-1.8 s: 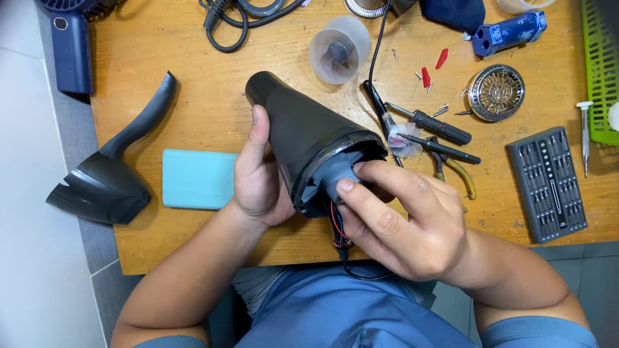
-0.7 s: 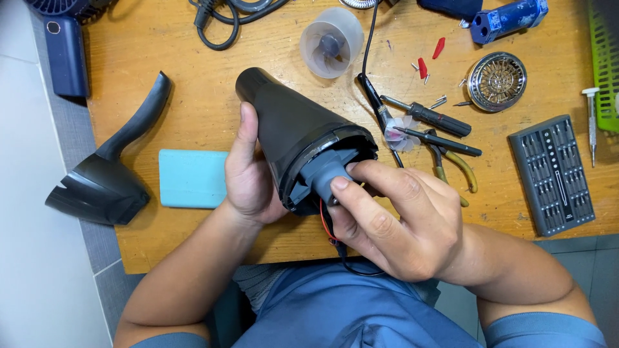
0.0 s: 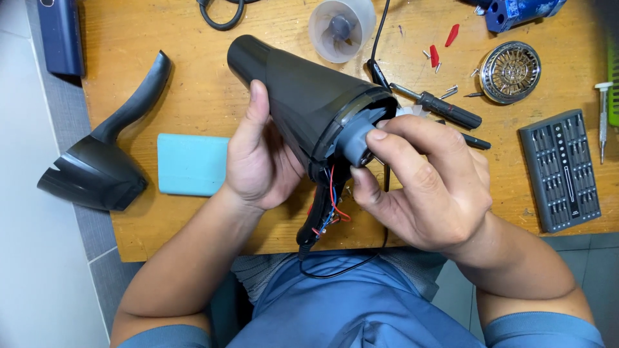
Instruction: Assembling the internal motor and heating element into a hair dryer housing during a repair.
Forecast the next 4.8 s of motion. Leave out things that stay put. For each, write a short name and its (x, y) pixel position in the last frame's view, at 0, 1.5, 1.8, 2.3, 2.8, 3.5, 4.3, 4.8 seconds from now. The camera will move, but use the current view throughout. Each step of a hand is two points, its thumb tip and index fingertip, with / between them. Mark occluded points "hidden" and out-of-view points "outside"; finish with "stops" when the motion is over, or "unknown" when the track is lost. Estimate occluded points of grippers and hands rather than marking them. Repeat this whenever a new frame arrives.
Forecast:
black hair dryer housing: (311, 103) (259, 89) (251, 92) (248, 89) (258, 92) (259, 91) (260, 94) (260, 97)
motor in gray plastic mount: (356, 138) (377, 111) (376, 111) (366, 107) (360, 124) (351, 135) (355, 135) (345, 135)
mica heating element: hidden (317, 98) (313, 99) (307, 100) (301, 102) (303, 109) (310, 113) (309, 106)
left hand: (255, 86)/(313, 77) (227, 107)/(295, 83) (229, 121)/(301, 107) (217, 116)/(288, 81) (214, 113)/(268, 75) (215, 113)/(265, 74) (221, 111)/(269, 78) (224, 111)/(275, 82)
right hand: (360, 170)/(377, 135) (412, 122)/(400, 81) (410, 120)/(401, 84) (391, 134)/(390, 82) (392, 134)/(391, 108) (375, 153)/(377, 104) (377, 165)/(396, 106) (359, 173)/(387, 122)

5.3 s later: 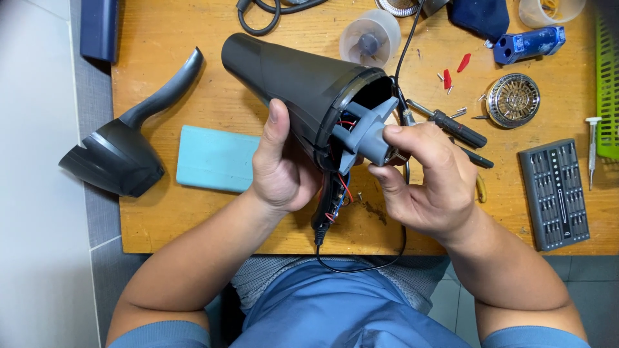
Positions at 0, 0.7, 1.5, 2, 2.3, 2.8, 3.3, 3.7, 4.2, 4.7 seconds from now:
black hair dryer housing: (308, 97) (329, 102) (334, 102) (337, 103) (337, 97) (341, 94) (350, 87) stops
motor in gray plastic mount: (368, 136) (369, 151) (376, 152) (388, 143) (405, 132) (388, 129) (393, 121) (389, 123) (388, 126) (388, 128)
mica heating element: hidden hidden hidden (338, 121) (341, 108) (344, 119) (347, 111) (350, 104) stops
left hand: (274, 104)/(321, 84) (290, 108)/(346, 96) (294, 106)/(347, 91) (287, 96)/(356, 99) (280, 93)/(357, 94) (290, 99)/(371, 96) (373, 179)/(380, 135) (365, 161)/(371, 175) stops
right hand: (378, 168)/(396, 131) (371, 190)/(393, 153) (373, 191)/(403, 158) (384, 186)/(426, 143) (398, 174)/(450, 135) (383, 169)/(422, 131) (385, 160)/(426, 123) (383, 163)/(421, 128) (381, 170)/(420, 134) (381, 171)/(422, 135)

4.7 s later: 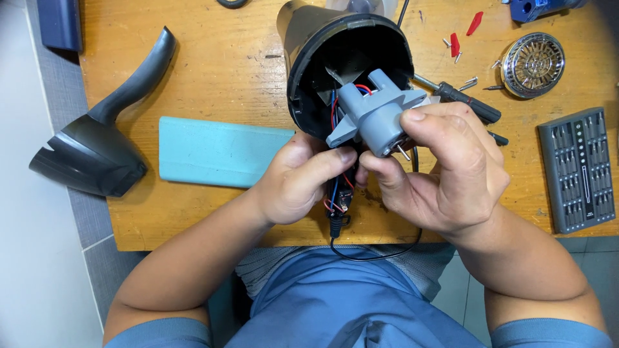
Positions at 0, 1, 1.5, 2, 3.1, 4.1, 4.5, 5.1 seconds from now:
black hair dryer housing: (337, 60) (336, 60) (338, 59) (340, 58) (341, 59) (352, 65) (353, 68) (349, 73)
motor in gray plastic mount: (376, 113) (375, 106) (372, 102) (373, 98) (372, 105) (382, 110) (382, 109) (381, 131)
left hand: (352, 154)/(361, 164) (357, 152)/(370, 152) (358, 153)/(371, 149) (357, 156)/(368, 142) (360, 165)/(375, 137) (359, 175)/(375, 132) (362, 174)/(382, 141) (360, 198)/(379, 141)
right hand: (370, 163)/(416, 119) (369, 152)/(412, 106) (365, 145)/(409, 97) (367, 139)/(413, 92) (369, 146)/(404, 98) (366, 152)/(401, 106) (366, 149)/(398, 102) (372, 172)/(405, 135)

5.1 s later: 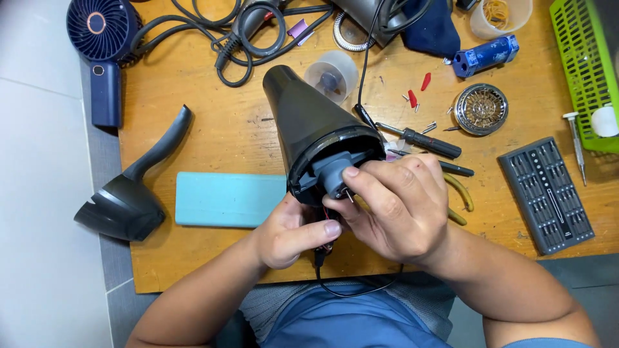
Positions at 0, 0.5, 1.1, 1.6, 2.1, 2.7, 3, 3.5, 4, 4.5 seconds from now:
motor in gray plastic mount: (334, 171) (335, 167) (338, 161) (339, 155) (338, 153) (335, 153) (332, 153) (335, 153) (325, 154) (329, 154)
left hand: (334, 227)/(346, 179) (328, 222)/(343, 188) (336, 214)/(352, 174) (340, 213)/(343, 212) (338, 212)/(345, 210) (339, 213)/(344, 211) (341, 211)/(339, 217) (344, 211)/(342, 216) (345, 210)/(347, 216) (344, 207)/(350, 199)
right hand: (332, 202)/(351, 173) (341, 197)/(350, 167) (346, 182)/(347, 152) (351, 170)/(350, 140) (356, 169)/(352, 138) (351, 167)/(347, 139) (345, 167)/(340, 145) (340, 170)/(344, 147) (340, 181)/(329, 162) (333, 172)/(332, 158)

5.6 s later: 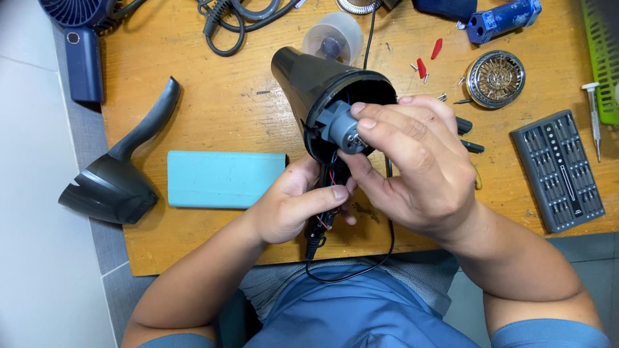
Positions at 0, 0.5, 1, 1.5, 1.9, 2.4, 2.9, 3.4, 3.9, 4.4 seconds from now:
black hair dryer housing: (326, 93) (322, 95) (315, 95) (320, 97) (299, 80) (273, 62) (275, 63) (283, 63) (262, 73) (255, 103)
motor in gray plastic mount: (342, 127) (342, 123) (339, 122) (382, 134) (423, 81) (411, 119) (425, 122) (480, 161) (462, 158) (418, 167)
mica heating element: hidden hidden (343, 90) (342, 99) (321, 80) (313, 77) (323, 89) (364, 105) (406, 138) (392, 136)
left hand: (347, 192)/(356, 174) (343, 187)/(351, 169) (342, 182)/(356, 155) (330, 170)/(344, 163) (315, 145)/(328, 139) (293, 120)/(306, 103) (297, 117)/(309, 98) (307, 122)/(304, 93) (291, 131)/(298, 116) (293, 171)/(313, 163)
right hand: (346, 148)/(364, 127) (347, 147)/(372, 131) (358, 148)/(353, 133) (398, 162)/(448, 132) (459, 94)/(460, 36) (460, 97)/(419, 75) (482, 97)/(434, 82) (554, 171)/(507, 127) (514, 160)/(486, 136) (440, 185)/(444, 146)

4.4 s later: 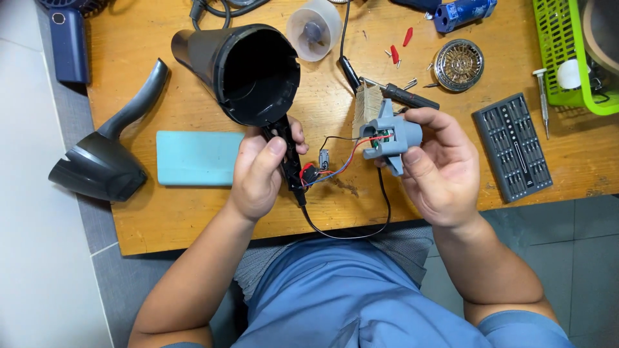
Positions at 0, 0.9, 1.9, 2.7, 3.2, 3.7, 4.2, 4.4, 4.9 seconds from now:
motor in gray plastic mount: (391, 136) (423, 160) (373, 142) (363, 149) (361, 147) (359, 149) (360, 153) stops
mica heating element: (368, 109) (373, 110) (267, 149) (273, 144) (278, 143) (285, 145) (289, 148) stops
left hand: (280, 140)/(298, 136) (293, 166)/(262, 119) (256, 156)/(237, 123) (260, 145)/(252, 130) (272, 147)/(254, 134) (279, 143)/(268, 129) (281, 145)/(269, 130) (280, 140)/(272, 132) (285, 144)/(270, 133)
right hand: (409, 151)/(412, 117) (449, 144)/(419, 135) (397, 155)/(400, 126) (380, 167)/(391, 144) (373, 162)/(384, 141) (372, 165)/(381, 139) (372, 169)/(383, 142) (371, 173)/(382, 145) (367, 176)/(382, 148)

